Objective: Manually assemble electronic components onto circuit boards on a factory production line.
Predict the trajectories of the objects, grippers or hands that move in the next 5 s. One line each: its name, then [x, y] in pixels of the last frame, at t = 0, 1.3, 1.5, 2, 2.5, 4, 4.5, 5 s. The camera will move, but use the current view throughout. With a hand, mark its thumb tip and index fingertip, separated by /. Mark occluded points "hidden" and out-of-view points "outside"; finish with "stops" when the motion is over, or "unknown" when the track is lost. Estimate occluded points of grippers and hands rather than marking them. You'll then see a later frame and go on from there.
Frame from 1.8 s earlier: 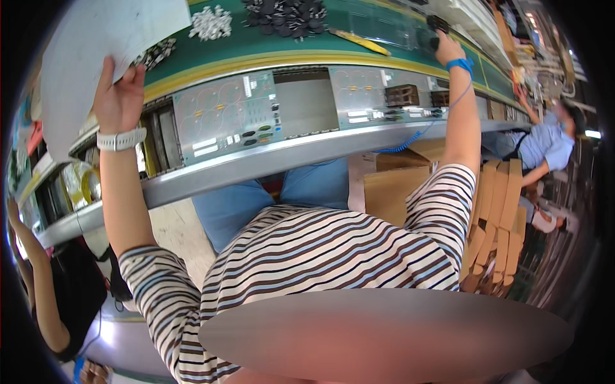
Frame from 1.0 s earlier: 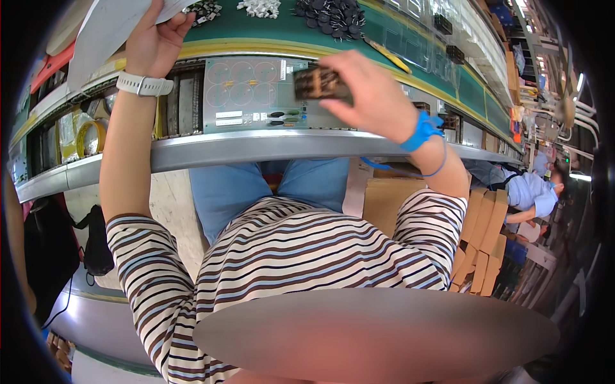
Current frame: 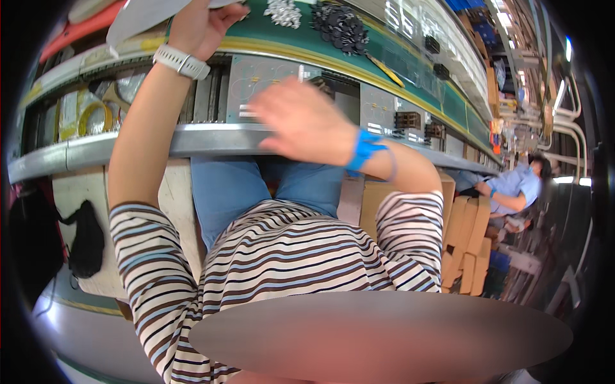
white paper sheet: [144, 16] outside outside [338, 32] [504, 147] hidden hidden hidden
green circuit board: [264, 79] [399, 118] [414, 123] [418, 130] stops
left hand: outside [214, 2]/[222, 1] [224, 7]/[233, 8] [260, 40]/[269, 32] [292, 31]/[308, 32] [269, 19]/[281, 22] stops
right hand: [268, 143]/[253, 104] [341, 131]/[349, 124] [359, 116]/[369, 112] [373, 52]/[363, 43] [496, 173]/[497, 166] [466, 139]/[465, 133] stops

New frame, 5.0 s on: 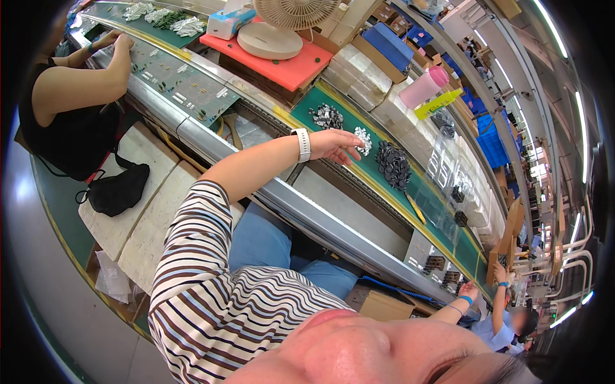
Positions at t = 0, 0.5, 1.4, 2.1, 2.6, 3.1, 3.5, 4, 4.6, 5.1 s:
handful of white connectors: hidden hidden hidden [190, 29] [190, 29] [196, 26] [196, 28] [195, 27] [194, 24] [183, 16]
left hand: [357, 141]/[363, 147] [357, 143]/[363, 148] [274, 56]/[275, 51] [194, 37]/[176, 27] [197, 34]/[190, 16] [202, 32]/[196, 22] [202, 31]/[196, 24] [200, 30]/[195, 22] [197, 26]/[194, 20] [189, 16]/[182, 14]
right hand: [473, 285]/[473, 280] [470, 286]/[471, 280] [348, 233]/[352, 219] [324, 234]/[329, 217] [324, 241]/[326, 225] stops

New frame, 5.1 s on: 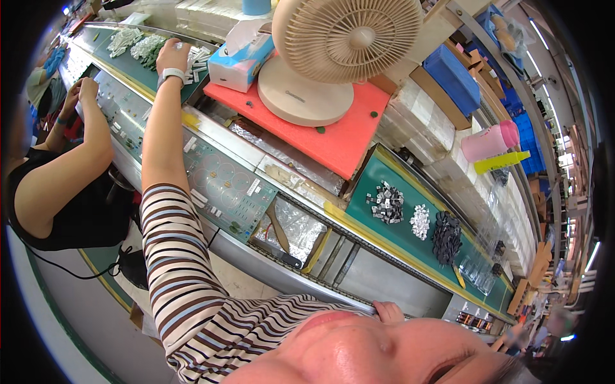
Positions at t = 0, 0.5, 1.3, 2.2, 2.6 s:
handful of white connectors: [179, 46] [166, 47] [313, 134] [370, 154] [369, 155]
pile of black and silver components: [386, 203] [386, 203] [380, 188] [367, 189] [366, 185]
left hand: [186, 45]/[177, 41] [135, 44]/[139, 42] [328, 118]/[327, 114] [384, 172]/[386, 151] [377, 169]/[382, 148]
right hand: [372, 316]/[374, 303] [370, 311]/[372, 298] [354, 180]/[358, 175] [365, 199]/[380, 187] [366, 198]/[376, 190]

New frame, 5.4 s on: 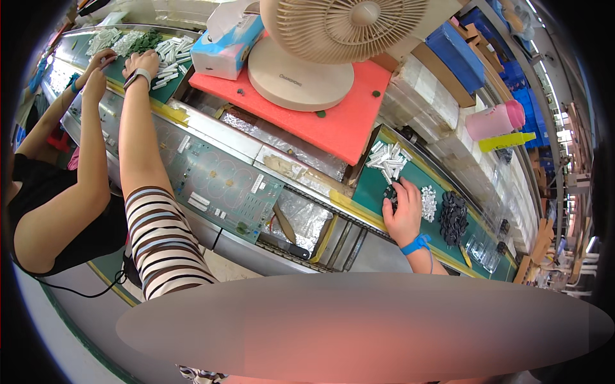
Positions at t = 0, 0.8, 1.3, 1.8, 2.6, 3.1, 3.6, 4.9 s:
handful of white connectors: hidden hidden hidden hidden [178, 48] [178, 48] [178, 49] [267, 85]
left hand: [151, 54]/[151, 51] [154, 55]/[153, 52] [154, 53]/[152, 46] [157, 50]/[154, 46] [182, 63]/[173, 47] [188, 61]/[177, 45] [180, 58]/[176, 45] [273, 91]/[278, 68]

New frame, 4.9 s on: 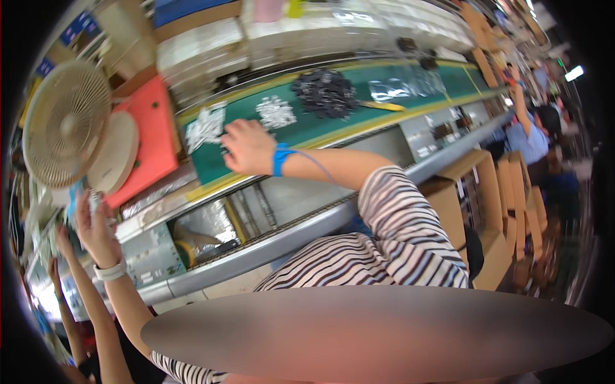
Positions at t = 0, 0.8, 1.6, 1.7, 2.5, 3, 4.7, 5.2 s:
handful of white connectors: [96, 204] [211, 108] hidden hidden hidden hidden hidden hidden
handful of white connectors: hidden hidden hidden hidden [73, 227] [73, 227] [75, 208] [64, 216]
blue and white tissue pack: hidden hidden [73, 201] [73, 203] [73, 187] [75, 196] stops
left hand: [101, 202]/[93, 187] [218, 112]/[216, 95] [81, 217]/[78, 214] [77, 223]/[75, 220] [86, 197]/[79, 198] [89, 224]/[68, 226] [79, 203]/[72, 198] [69, 211]/[62, 210]
right hand: [229, 156]/[230, 143] [213, 167]/[213, 156] [235, 153]/[235, 143] [235, 153]/[234, 142] [240, 149]/[237, 141] [241, 149]/[238, 139] unknown

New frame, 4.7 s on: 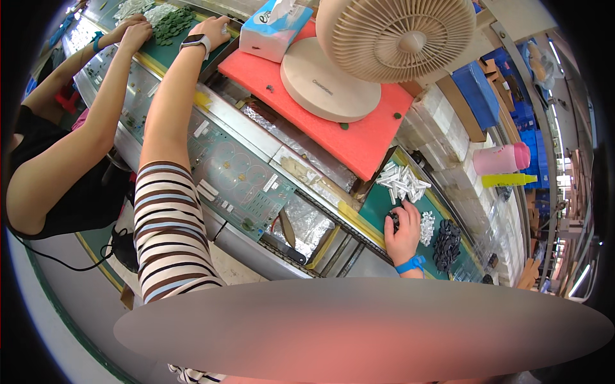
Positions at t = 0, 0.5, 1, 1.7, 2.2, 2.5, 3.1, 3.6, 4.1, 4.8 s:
handful of white connectors: [224, 30] [207, 16] [189, 23] [209, 54] [424, 182] [421, 185] hidden hidden hidden hidden
left hand: [227, 32]/[228, 20] [212, 20]/[207, 10] [188, 8]/[187, 10] [201, 25]/[216, 28] [418, 174]/[425, 162] [411, 186]/[417, 168] [328, 113]/[333, 102] [207, 48]/[205, 30] [200, 47]/[200, 38] [202, 43]/[196, 38]

